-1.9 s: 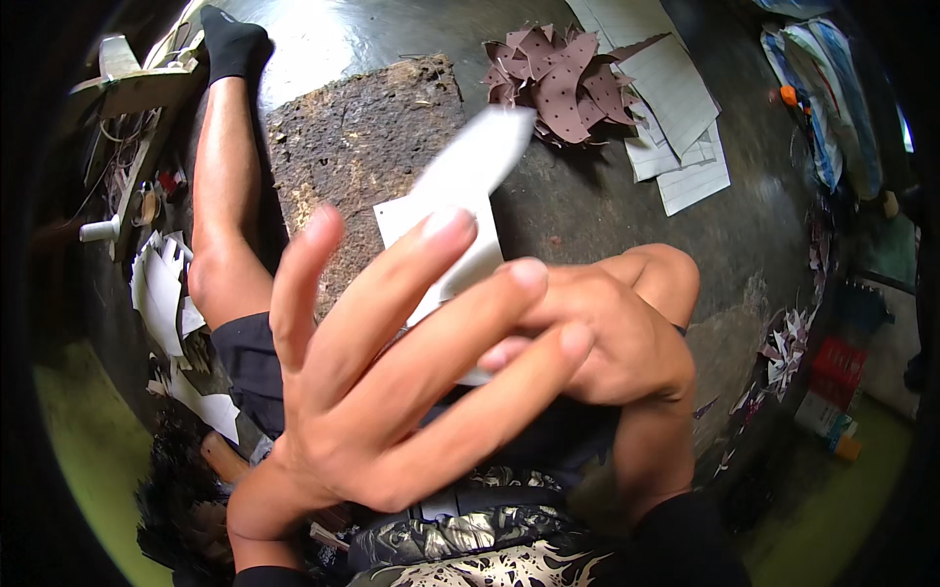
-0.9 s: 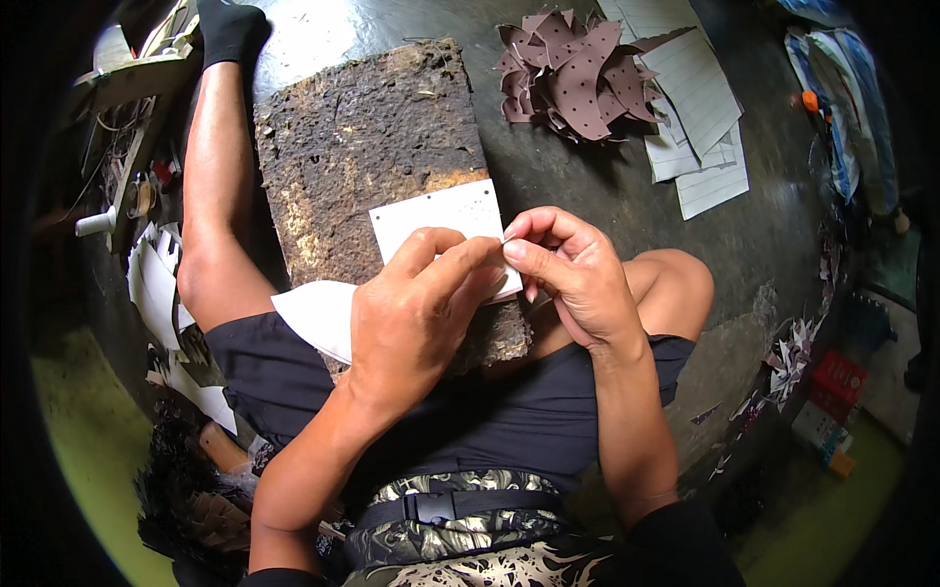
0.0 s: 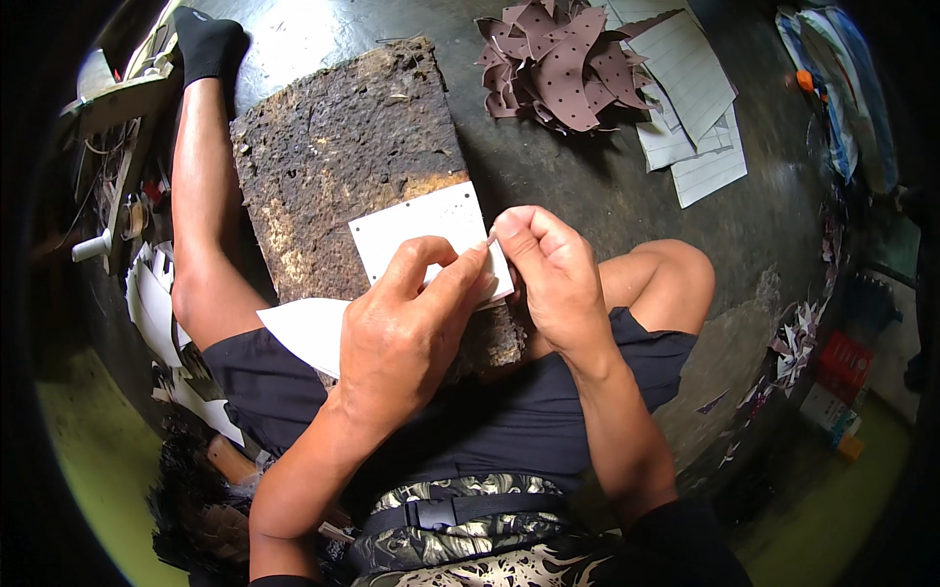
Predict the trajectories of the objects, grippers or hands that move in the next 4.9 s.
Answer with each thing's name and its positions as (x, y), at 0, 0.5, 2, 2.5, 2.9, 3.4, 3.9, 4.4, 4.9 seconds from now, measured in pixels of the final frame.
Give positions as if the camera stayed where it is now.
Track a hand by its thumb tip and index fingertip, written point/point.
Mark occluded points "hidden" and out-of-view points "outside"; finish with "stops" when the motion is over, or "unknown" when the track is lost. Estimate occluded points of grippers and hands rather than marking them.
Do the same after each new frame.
curved leather piece, dotted mauve with white back: (331, 326) (321, 321) (483, 304) (494, 293) (494, 300) (500, 299) (506, 301) (511, 300) (512, 296)
left hand: (476, 287)/(482, 251) (470, 289)/(470, 261) (464, 295)/(470, 269) (468, 294)/(474, 265) (463, 296)/(475, 268) (464, 298)/(477, 267) (467, 299)/(473, 270) stops
right hand: (491, 220)/(486, 239) (492, 216)/(485, 240) (496, 188)/(505, 207) (561, 218)/(582, 192) (490, 246)/(542, 177) (495, 230)/(527, 177) (484, 249)/(529, 186) (495, 244)/(537, 195) (501, 242)/(535, 211)

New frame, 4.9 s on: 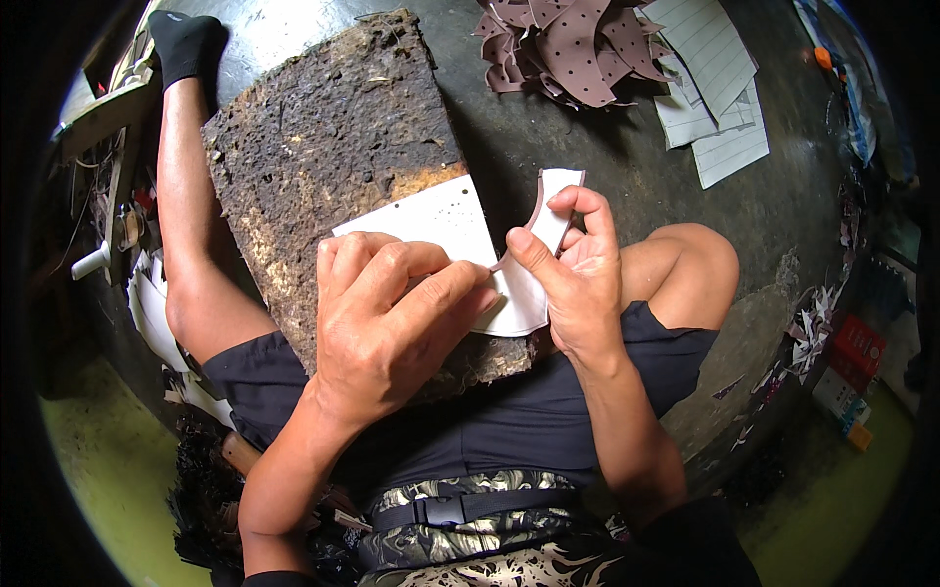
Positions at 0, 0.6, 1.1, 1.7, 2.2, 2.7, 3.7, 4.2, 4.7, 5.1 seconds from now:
curved leather piece, dotted mauve with white back: (521, 296) (521, 289) (515, 282) (510, 297) (519, 291) (522, 292) (565, 329) (570, 455) (597, 55) (587, 53)
left hand: (474, 298)/(474, 275) (475, 296)/(475, 276) (475, 297)/(472, 274) (478, 294)/(475, 270) (483, 290)/(477, 270) (485, 293)/(473, 274) (545, 304)/(566, 306) (508, 334)/(521, 302) (300, 421)/(305, 395) (172, 327)/(162, 322)
right hand: (509, 234)/(546, 198) (515, 233)/(542, 215) (554, 214)/(573, 189) (495, 253)/(496, 251) (504, 248)/(504, 251) (509, 245)/(509, 251) (669, 369)/(653, 329) (642, 259)/(694, 204) (653, 59)/(671, 52) (673, 157)/(682, 138)

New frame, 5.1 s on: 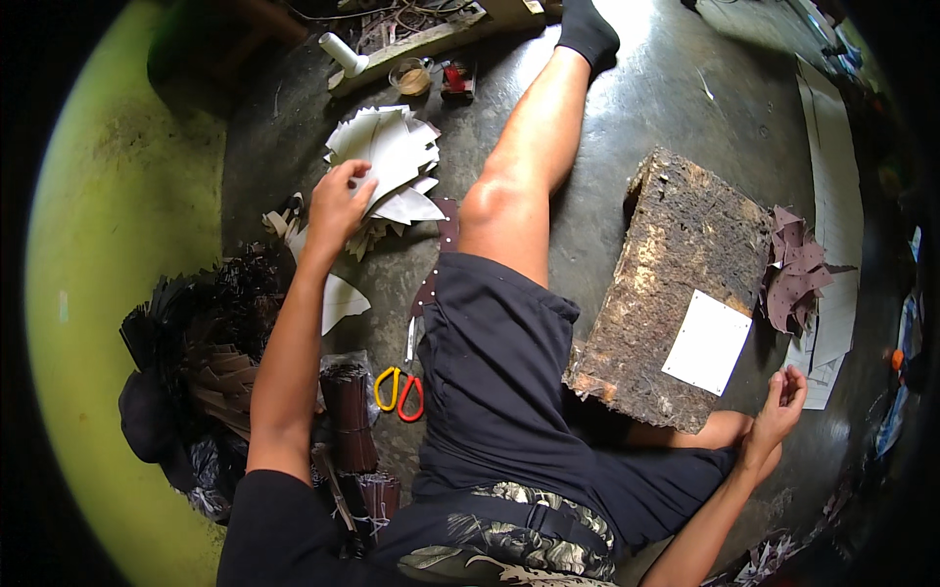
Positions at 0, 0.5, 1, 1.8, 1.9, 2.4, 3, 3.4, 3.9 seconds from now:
curved leather piece, dotted mauve with white back: (385, 154) (388, 151) (488, 194) (677, 400) (679, 400) (685, 398) (686, 399) (688, 398) (695, 395)
left hand: (372, 181)/(361, 167) (392, 175)/(372, 142) (452, 217)/(466, 202) (711, 364)/(726, 348) (708, 364)/(726, 349) (693, 369)/(725, 352) (691, 370)/(725, 351) (700, 369)/(719, 353) (702, 367)/(716, 353)
right hand: (780, 375)/(790, 367) (765, 381)/(775, 370) (768, 382)/(768, 364) (722, 357)/(722, 345) (724, 356)/(721, 344) (727, 346)/(715, 347) stops

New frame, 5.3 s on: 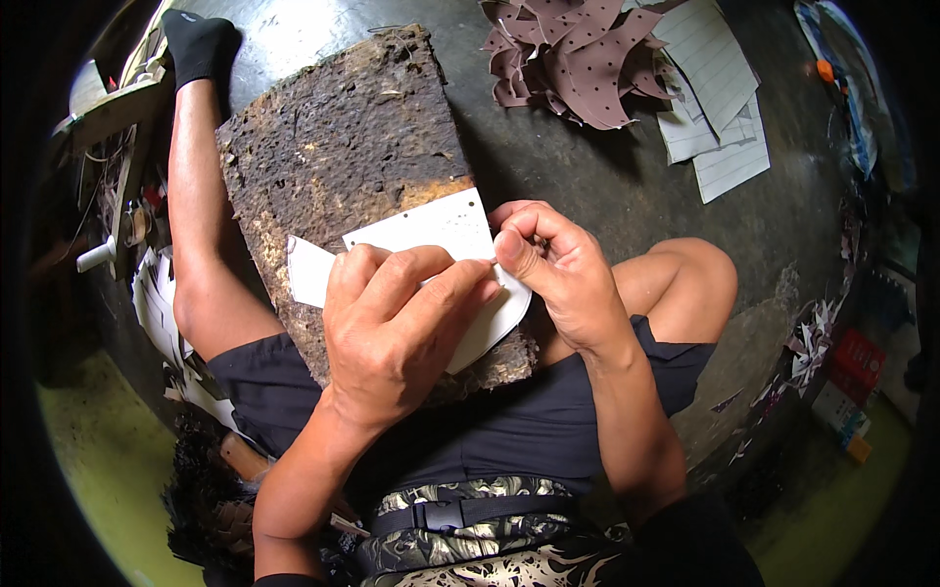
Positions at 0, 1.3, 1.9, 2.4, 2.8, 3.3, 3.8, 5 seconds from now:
curved leather piece, dotted mauve with white back: (482, 329) (505, 312) (513, 305) (532, 284) (529, 278) (534, 275) (526, 281) (529, 273)
left hand: (475, 292)/(475, 268) (473, 299)/(472, 280) (472, 304)/(475, 280) (484, 303)/(484, 275) (488, 300)/(485, 273) (480, 309)/(483, 279) (468, 311)/(478, 279) (474, 305)/(477, 278)
right hand: (494, 239)/(493, 250) (501, 222)/(518, 227) (500, 219)/(521, 212) (564, 207)/(591, 173) (534, 258)/(600, 192) (504, 244)/(578, 158) (502, 241)/(569, 149) (522, 228)/(566, 161)

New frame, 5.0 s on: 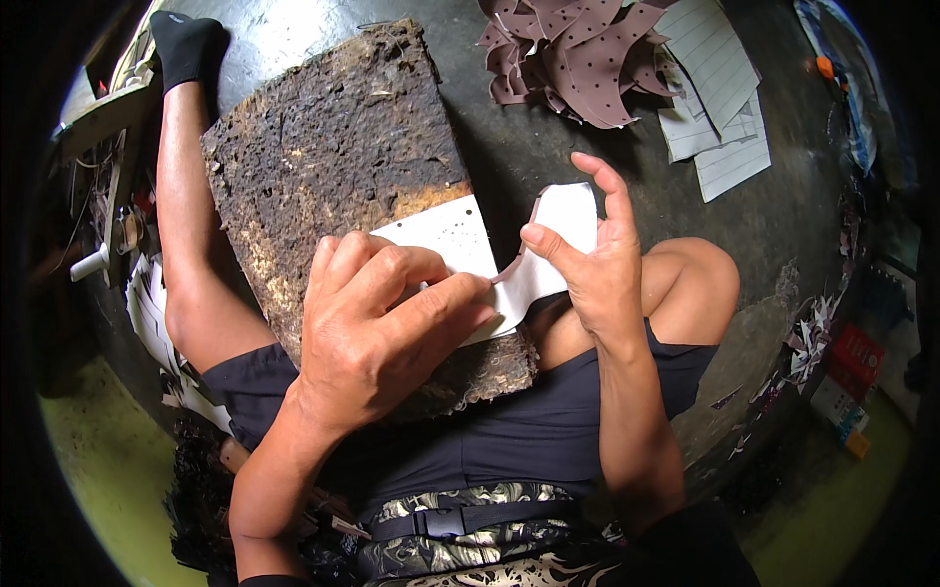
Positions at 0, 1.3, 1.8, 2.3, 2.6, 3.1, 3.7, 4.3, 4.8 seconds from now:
curved leather piece, dotted mauve with white back: (529, 279) (682, 227) (384, 302) (323, 335) (325, 330) (324, 322) (494, 292) (498, 282) (501, 278)
left hand: (472, 313)/(475, 287) (526, 366)/(549, 277) (352, 358)/(334, 345) (436, 330)/(429, 267) (473, 299)/(474, 265) (471, 298)/(479, 259) (476, 299)/(481, 261) (475, 288)/(471, 262) (469, 296)/(471, 267)
right hand: (520, 231)/(566, 160) (628, 253)/(677, 142) (466, 371)/(441, 252) (468, 284)/(471, 249) (496, 268)/(494, 249) (496, 232)/(491, 246) (494, 230)/(493, 244) (490, 217)/(485, 243) (501, 211)/(494, 235)

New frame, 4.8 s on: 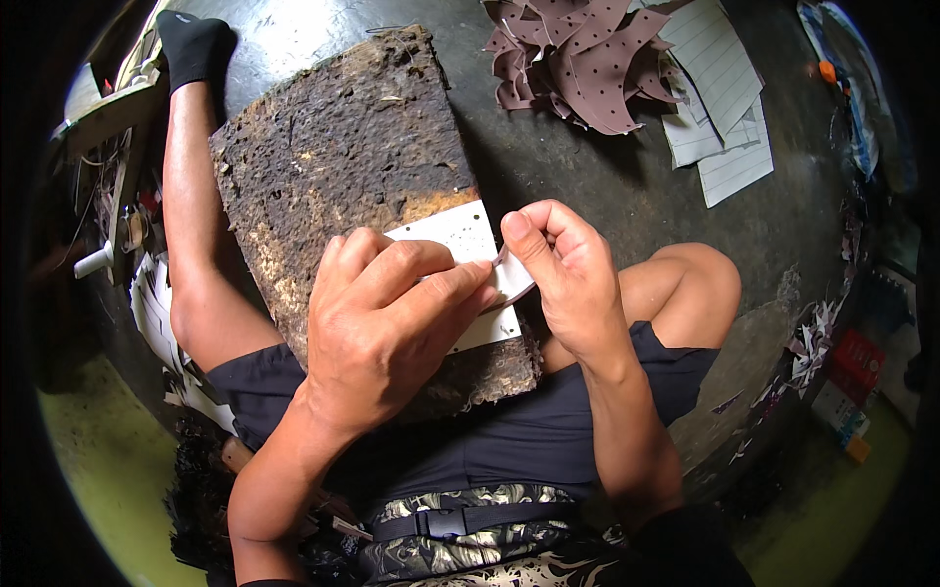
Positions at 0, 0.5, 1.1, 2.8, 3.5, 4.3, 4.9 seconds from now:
curved leather piece, dotted mauve with white back: (507, 282) (460, 352) (488, 333) (547, 282) hidden hidden hidden
white-backed leather cutout: hidden hidden hidden hidden hidden (133, 349) (160, 320)
left hand: (475, 299)/(478, 271) (477, 300)/(479, 274) (477, 302)/(479, 275) (496, 281)/(500, 254) (496, 261)/(507, 228) (162, 332)/(154, 320) (164, 337)/(157, 342)
right hand: (507, 216)/(500, 240) (516, 205)/(510, 229) (525, 194)/(525, 217) (576, 249)/(586, 219) (800, 2)/(804, 15) (643, 251)/(642, 229) (637, 238)/(635, 222)

